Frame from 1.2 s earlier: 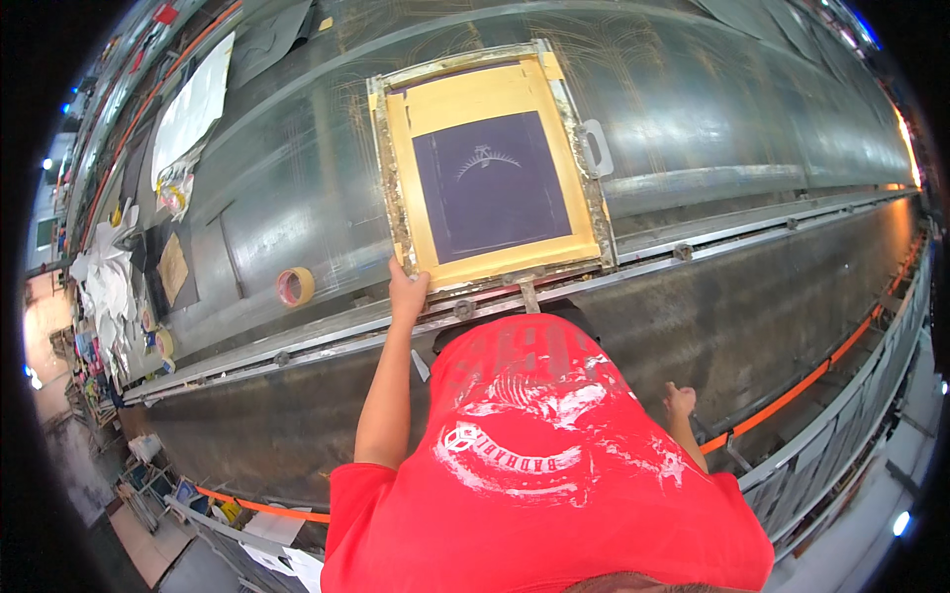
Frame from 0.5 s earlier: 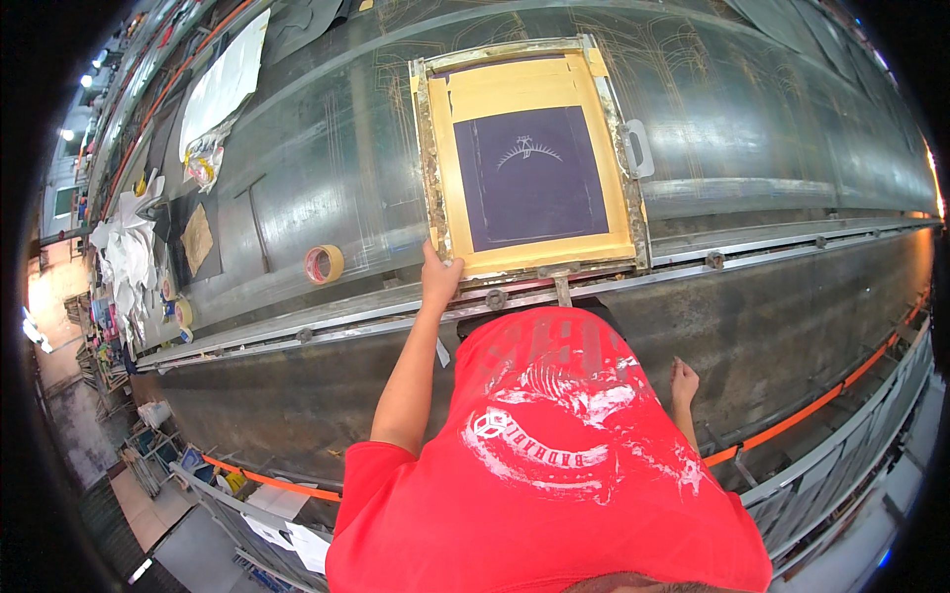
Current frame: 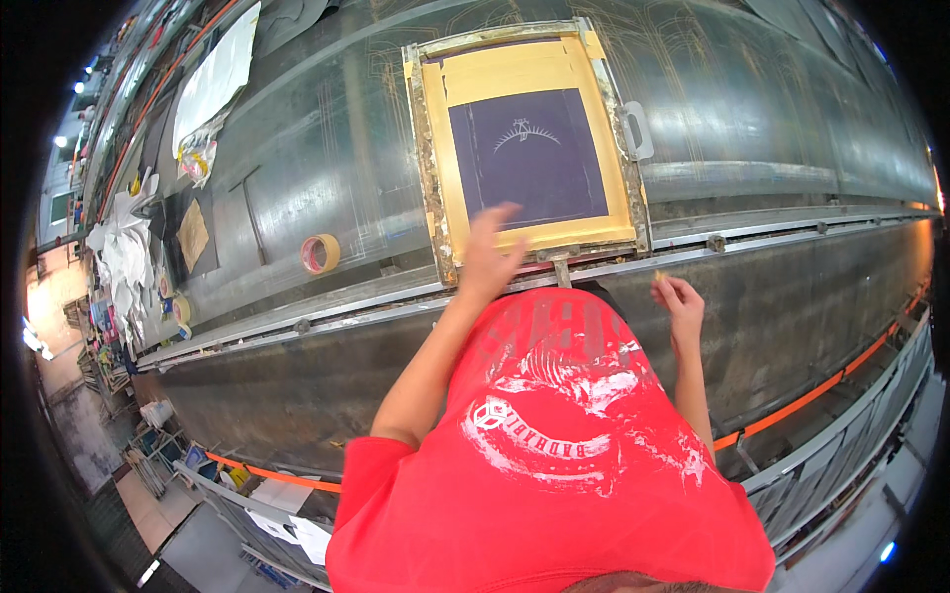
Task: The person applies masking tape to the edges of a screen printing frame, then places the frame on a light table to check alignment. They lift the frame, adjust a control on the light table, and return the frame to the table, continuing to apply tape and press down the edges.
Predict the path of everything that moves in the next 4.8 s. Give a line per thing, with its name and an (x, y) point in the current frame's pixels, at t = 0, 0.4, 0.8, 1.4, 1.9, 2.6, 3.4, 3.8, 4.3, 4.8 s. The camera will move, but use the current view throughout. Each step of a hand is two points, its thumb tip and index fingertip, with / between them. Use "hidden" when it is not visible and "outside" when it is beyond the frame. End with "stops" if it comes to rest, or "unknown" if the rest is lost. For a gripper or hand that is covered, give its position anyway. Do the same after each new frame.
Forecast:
screen printing frame with yellow taped border: (524, 147) (524, 147) (524, 147) (524, 147) (524, 147) (524, 147) (499, 125) (481, 140) (478, 146) (473, 147)
small wad of masking tape: (659, 277) (651, 253) (639, 221) hidden hidden hidden hidden hidden hidden hidden
left hand: (525, 240)/(511, 203) (633, 224)/(637, 203) (650, 187)/(666, 178) (659, 200)/(695, 220) (703, 286)/(705, 246) (545, 239)/(538, 242) (426, 200)/(401, 193) (414, 219)/(388, 211) (424, 219)/(394, 201) (473, 156)/(450, 126)
right hand: (663, 282)/(659, 278) (612, 249)/(613, 236) (675, 231)/(686, 205) (670, 196)/(702, 148) (768, 217)/(747, 179) (702, 350)/(710, 344) (609, 86)/(615, 80) (595, 103)/(603, 94) (594, 116)/(600, 107) (499, 143)/(498, 115)

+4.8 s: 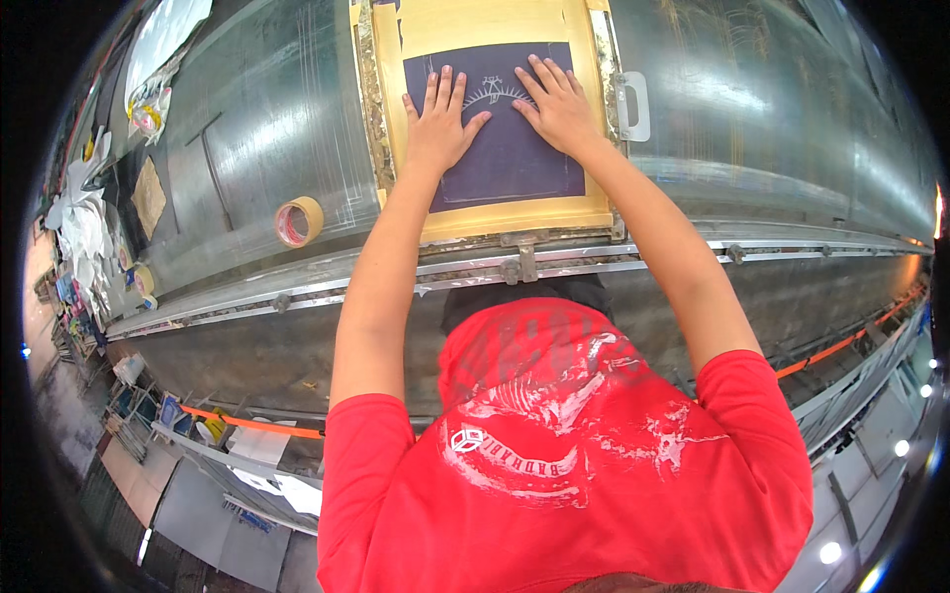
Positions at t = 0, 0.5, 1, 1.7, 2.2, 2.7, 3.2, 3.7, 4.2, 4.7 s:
left hand: (485, 112)/(460, 72) (477, 168)/(450, 125) (487, 169)/(468, 126) (490, 155)/(470, 111) (497, 106)/(462, 66) (489, 90)/(454, 52) (473, 74)/(436, 44) (486, 134)/(459, 91) (496, 163)/(476, 121) (490, 218)/(469, 179)
right hand: (519, 101)/(522, 67) (540, 157)/(546, 118) (528, 163)/(529, 126) (524, 147)/(528, 109) (502, 95)/(519, 57) (498, 79)/(507, 46) (503, 57)/(511, 29) (509, 126)/(510, 90) (513, 159)/(514, 122) (519, 204)/(520, 172)

